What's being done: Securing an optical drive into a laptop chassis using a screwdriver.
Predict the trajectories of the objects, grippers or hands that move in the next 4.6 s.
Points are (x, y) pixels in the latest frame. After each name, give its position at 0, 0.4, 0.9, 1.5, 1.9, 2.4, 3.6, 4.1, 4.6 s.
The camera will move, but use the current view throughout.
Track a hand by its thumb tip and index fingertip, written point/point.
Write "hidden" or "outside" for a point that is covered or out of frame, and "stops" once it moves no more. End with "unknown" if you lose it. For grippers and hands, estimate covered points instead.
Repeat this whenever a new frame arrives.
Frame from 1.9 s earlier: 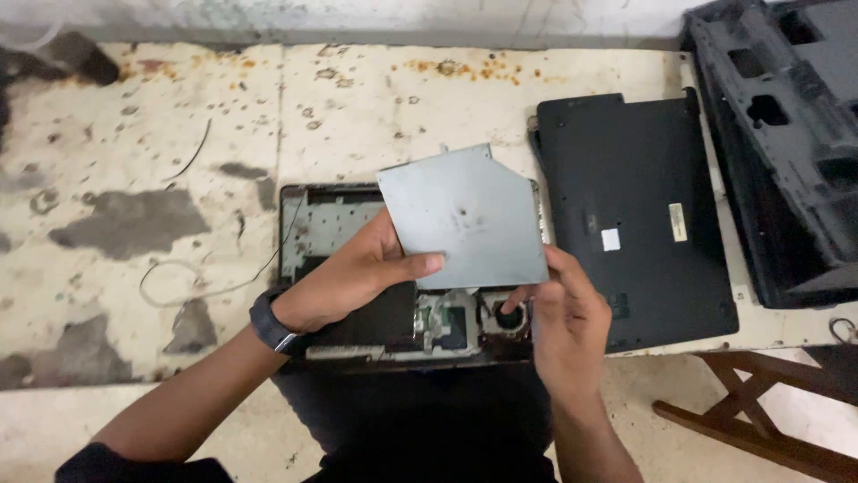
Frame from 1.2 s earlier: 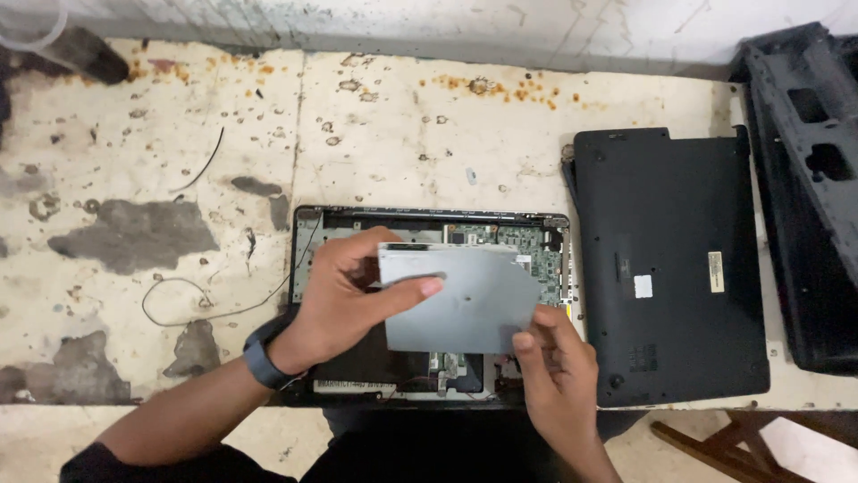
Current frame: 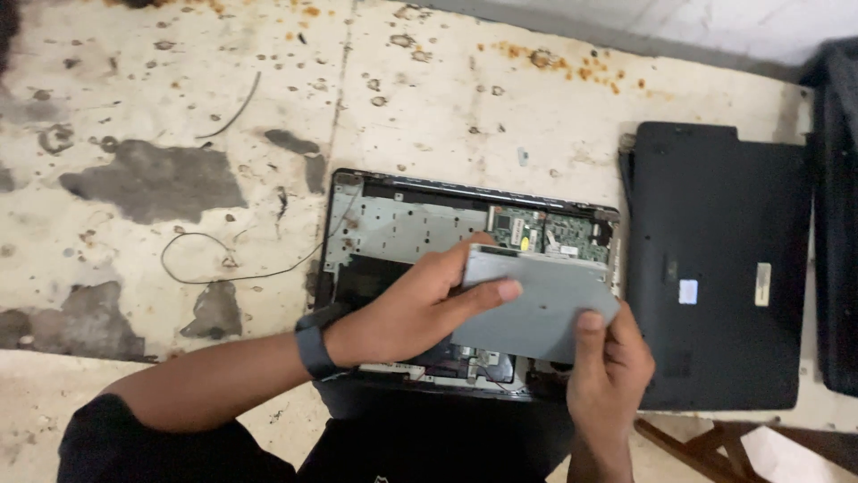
silver optical drive: (534, 303) (532, 302) (539, 298) (357, 63) (403, 84) (376, 71) (419, 149) (471, 286) (471, 289)
black and white screwdriver: hidden hidden hidden (511, 276) (586, 217) (572, 58) (567, 70) (582, 81) (553, 113)
left hand: (514, 287)/(489, 288) (501, 280)/(440, 288) (510, 301)/(463, 293) (315, 91)/(296, 59) (362, 108)/(342, 58) (339, 95)/(323, 58) (382, 130)/(380, 92) (467, 264)/(459, 225) (470, 209)/(478, 169)
right hand: (593, 315)/(578, 315) (586, 319)/(572, 311) (594, 318)/(580, 305) (486, 315)/(533, 290) (574, 235)/(574, 239) (557, 68)/(607, 10) (551, 82)/(594, 26) (570, 82)/(623, 29) (545, 115)/(583, 53)

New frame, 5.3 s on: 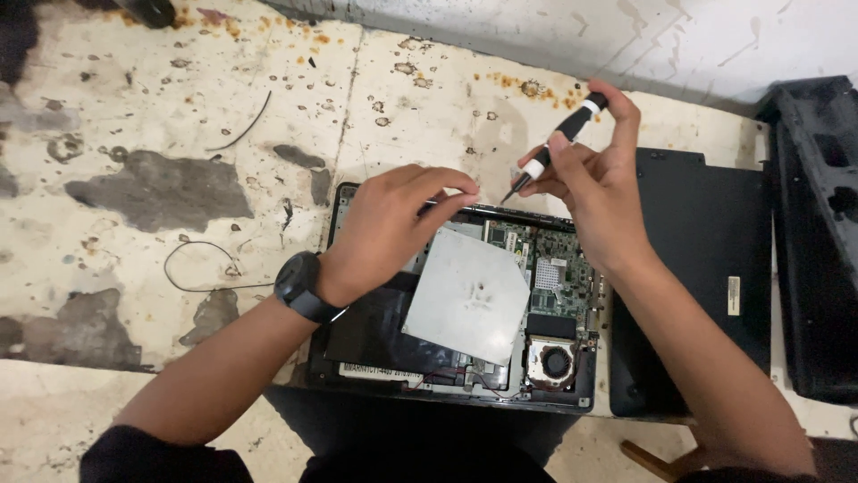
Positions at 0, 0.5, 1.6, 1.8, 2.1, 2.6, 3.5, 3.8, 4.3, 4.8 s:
silver optical drive: (469, 295) (469, 295) (469, 295) (469, 295) (469, 295) (469, 295) (469, 295) (474, 297) (494, 296) (494, 290)
black and white screwdriver: (559, 142) (686, 218) (647, 352) (655, 373) (681, 440) (680, 467) (706, 420) (720, 429) (710, 374) (594, 288)
left hand: (470, 201)/(472, 192) (500, 152)/(497, 153) (562, 410)/(565, 397) (547, 409)/(555, 396) (549, 407)/(555, 394) (548, 408)/(554, 398) (482, 350)/(466, 293) (486, 312)/(431, 249) (498, 263)/(483, 219) (483, 258)/(477, 260)
right hand: (557, 138)/(582, 92) (682, 226)/(724, 172) (646, 359)/(703, 311) (655, 378)/(733, 345) outside/(702, 400) (631, 446)/outside (647, 404)/(718, 404) (666, 390)/(818, 460) (671, 352)/(815, 388) (570, 272)/(653, 307)

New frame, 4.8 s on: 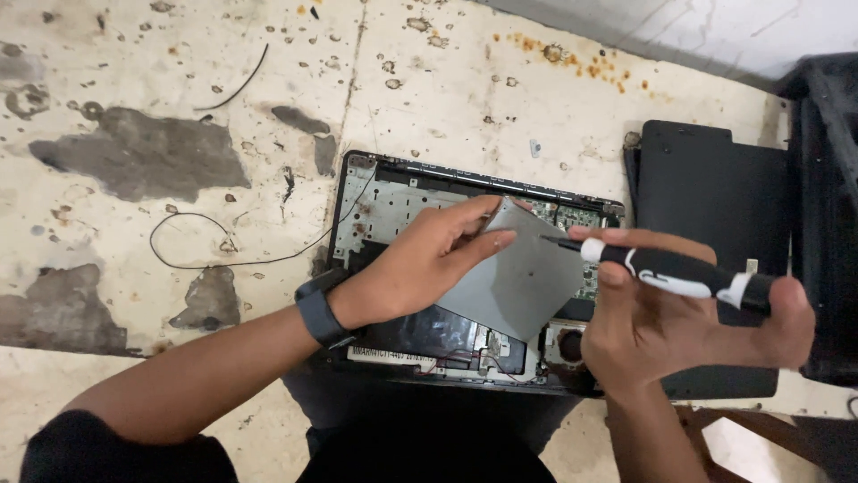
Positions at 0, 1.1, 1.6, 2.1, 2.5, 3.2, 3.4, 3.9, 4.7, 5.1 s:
silver optical drive: (516, 271) (504, 275) (498, 277) (496, 272) (490, 272) (498, 272) stops
black and white screwdriver: (666, 271) (564, 243) (567, 269) (532, 257) (512, 263) (546, 276) (552, 277) (532, 288) (553, 263) (538, 273)
left hand: (511, 236)/(501, 239) (498, 242)/(522, 211) (495, 248)/(519, 212) (488, 241)/(515, 204) (486, 240)/(511, 203) (492, 244)/(518, 200) (492, 244)/(514, 199) (491, 244)/(514, 201) (491, 239)/(509, 192) (489, 242)/(507, 195)
right hand: (623, 252)/(768, 294) (536, 232)/(615, 256) (639, 306)/(528, 260) (534, 247)/(570, 292) (503, 294)/(554, 302) (531, 268)/(614, 334) (572, 288)/(544, 290) (546, 298)/(549, 321) (525, 249)/(609, 285) (520, 298)/(598, 317)

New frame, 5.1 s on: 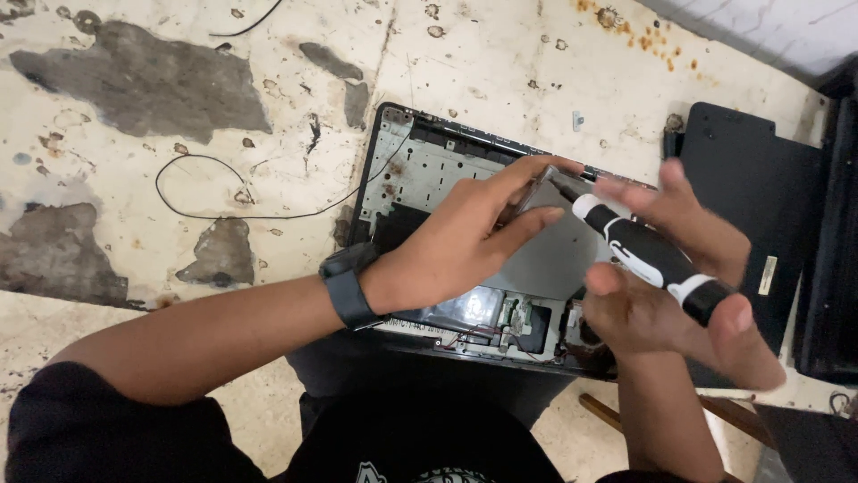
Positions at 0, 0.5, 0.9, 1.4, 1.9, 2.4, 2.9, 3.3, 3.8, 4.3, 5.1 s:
silver optical drive: (550, 241) (546, 242) (546, 239) (559, 232) (570, 233) (564, 232) (569, 227) (569, 234) (567, 233) (568, 237) (578, 234)
black and white screwdriver: (643, 252) (640, 258) (647, 262) (659, 287) (671, 349) (663, 344) (665, 324) (656, 319) (659, 316) (653, 321) (659, 333)
left hand: (555, 214)/(580, 164) (556, 212)/(579, 164) (556, 213)/(579, 166) (554, 223)/(573, 172) (559, 249)/(580, 201) (555, 244)/(575, 192) (557, 233)/(575, 184) (557, 233)/(570, 183) (556, 233)/(572, 182) (560, 235)/(576, 183) (559, 239)/(576, 188)
right hand: (603, 278)/(743, 308) (591, 227)/(616, 222) (606, 233)/(674, 235) (617, 267)/(740, 290) (682, 344)/(668, 301) (753, 418)/(677, 285) (621, 327)/(658, 264) (609, 301)/(626, 259) (609, 277)/(619, 249) (614, 277)/(621, 263) (603, 282)/(640, 274)

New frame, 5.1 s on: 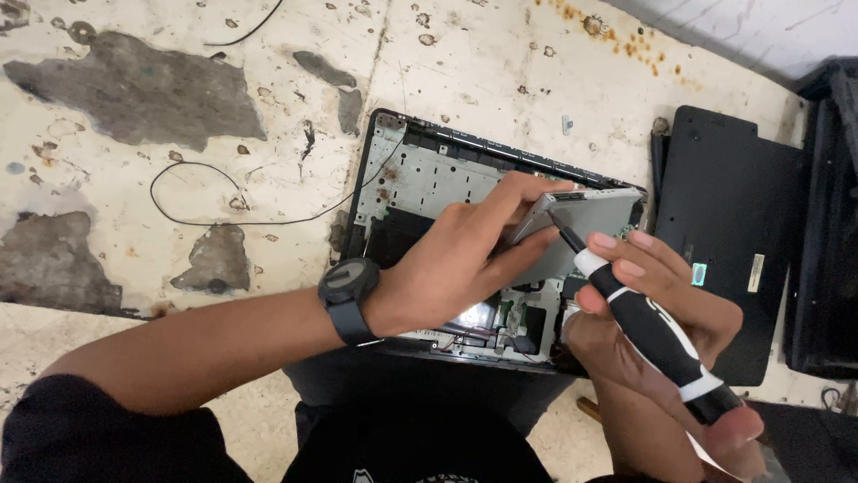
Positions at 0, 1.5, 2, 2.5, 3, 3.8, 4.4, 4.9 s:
silver optical drive: (570, 233) outside outside (546, 89) (587, 201) (587, 233) (587, 263) (578, 239)
black and white screwdriver: (650, 327) (678, 17) (670, 29) (822, 162) (763, 310) (773, 301) (794, 308) (788, 255)
left hand: (551, 238)/(566, 189) (468, 36)/outside (478, 37)/outside (553, 115)/(517, 46) (587, 225)/(586, 181) (591, 227)/(590, 226) (578, 274)/(535, 279) (580, 243)/(573, 258)
right hand: (595, 279)/(630, 271) (638, 40)/(702, 20) (636, 49)/(704, 29) (769, 179)/outside (741, 322)/(794, 315) (753, 313)/(813, 300) (772, 321)/outside (757, 267)/(834, 267)

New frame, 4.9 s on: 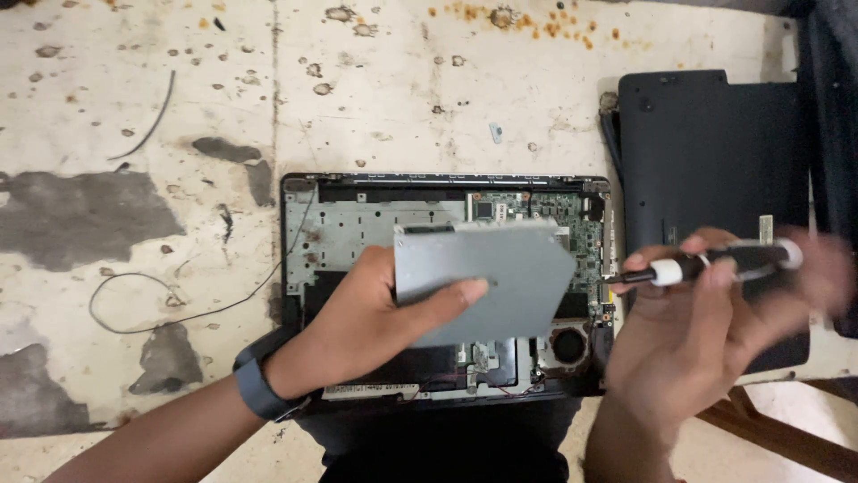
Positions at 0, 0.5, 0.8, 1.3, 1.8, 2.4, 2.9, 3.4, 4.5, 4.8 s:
silver optical drive: (480, 282) (417, 210) (428, 207) (462, 266) (467, 301) (512, 304) (518, 313) (501, 309) (441, 248) (411, 174)
black and white screwdriver: (711, 264) (545, 245) (538, 248) (480, 258) stops
left hand: (475, 290)/(484, 300) (418, 224)/(434, 202) (435, 235)/(446, 211) (463, 296)/(471, 245) (437, 339)/(477, 272) (483, 403)/(511, 287) (458, 378)/(498, 301) (449, 356)/(480, 299) (376, 227)/(386, 265) (324, 154)/(305, 218)
right hand: (711, 264)/(810, 245) (532, 239)/(529, 211) (522, 248)/(525, 207) (574, 223)/(583, 190) (492, 363)/(516, 166) (474, 401)/(510, 209) (510, 324)/(555, 262) (498, 292)/(531, 278) (650, 408)/(623, 357) (503, 467)/(524, 433)

